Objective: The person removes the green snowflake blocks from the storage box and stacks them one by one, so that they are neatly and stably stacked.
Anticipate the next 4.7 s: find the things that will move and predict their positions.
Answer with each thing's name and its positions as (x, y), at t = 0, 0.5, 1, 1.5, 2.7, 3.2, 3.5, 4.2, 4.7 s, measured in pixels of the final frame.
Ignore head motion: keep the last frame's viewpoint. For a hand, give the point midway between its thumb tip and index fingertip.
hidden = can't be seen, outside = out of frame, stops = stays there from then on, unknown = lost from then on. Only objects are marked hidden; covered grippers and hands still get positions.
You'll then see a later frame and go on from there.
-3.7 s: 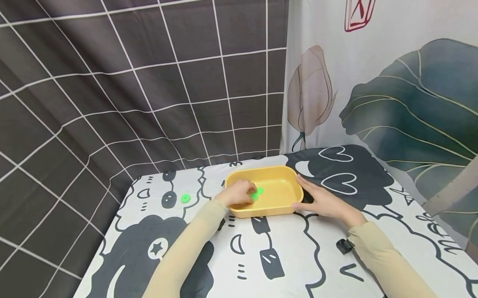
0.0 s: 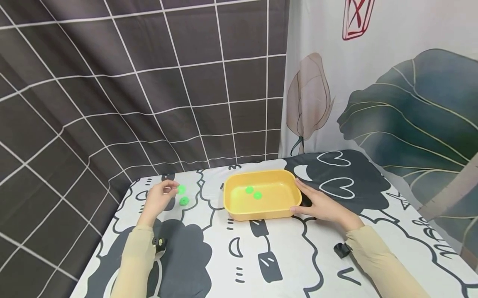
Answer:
green snowflake block: (181, 190) (181, 194) (184, 199) stops
left hand: (179, 188) (178, 191) (180, 195) (181, 196) (188, 200) stops

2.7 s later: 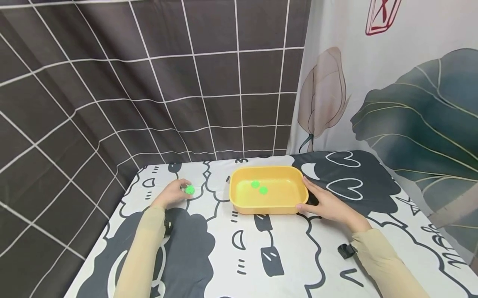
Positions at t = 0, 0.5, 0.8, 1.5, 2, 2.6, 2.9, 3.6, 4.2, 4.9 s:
left hand: (194, 191) (194, 191) (195, 191) (195, 191) (195, 188) (205, 180) (218, 173) (245, 173) (261, 183) (261, 189)

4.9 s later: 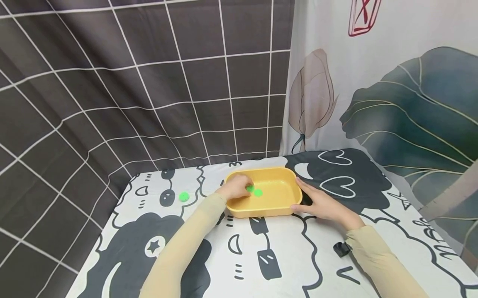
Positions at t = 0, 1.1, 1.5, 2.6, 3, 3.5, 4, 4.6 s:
green snowflake block: (250, 189) (252, 193) (253, 193) (230, 170) (207, 171) (180, 181) (182, 192) (183, 196)
left hand: (255, 191) (254, 196) (256, 195) (232, 169) (208, 169) (178, 179) (180, 189) (181, 192)

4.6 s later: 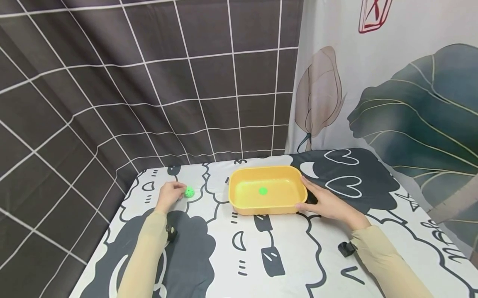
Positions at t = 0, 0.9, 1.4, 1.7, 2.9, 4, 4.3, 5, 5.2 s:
left hand: (187, 189) (187, 190) (192, 191) (193, 192) (205, 177) (259, 180) (263, 185) (268, 193) (268, 193)

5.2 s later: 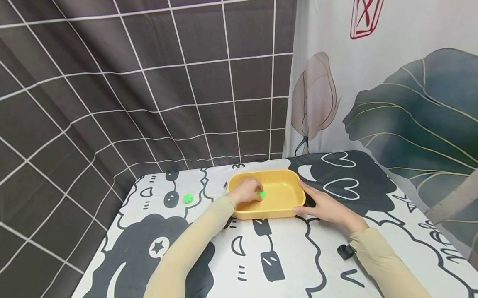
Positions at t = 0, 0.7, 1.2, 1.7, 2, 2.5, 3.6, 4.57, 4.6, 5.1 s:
green snowflake block: (262, 195) (261, 194) (262, 194) (256, 183) (243, 175) (205, 176) (187, 195) stops
left hand: (266, 197) (265, 197) (264, 194) (256, 181) (243, 172) (204, 173) (185, 192) (184, 194) (184, 194) (192, 195)

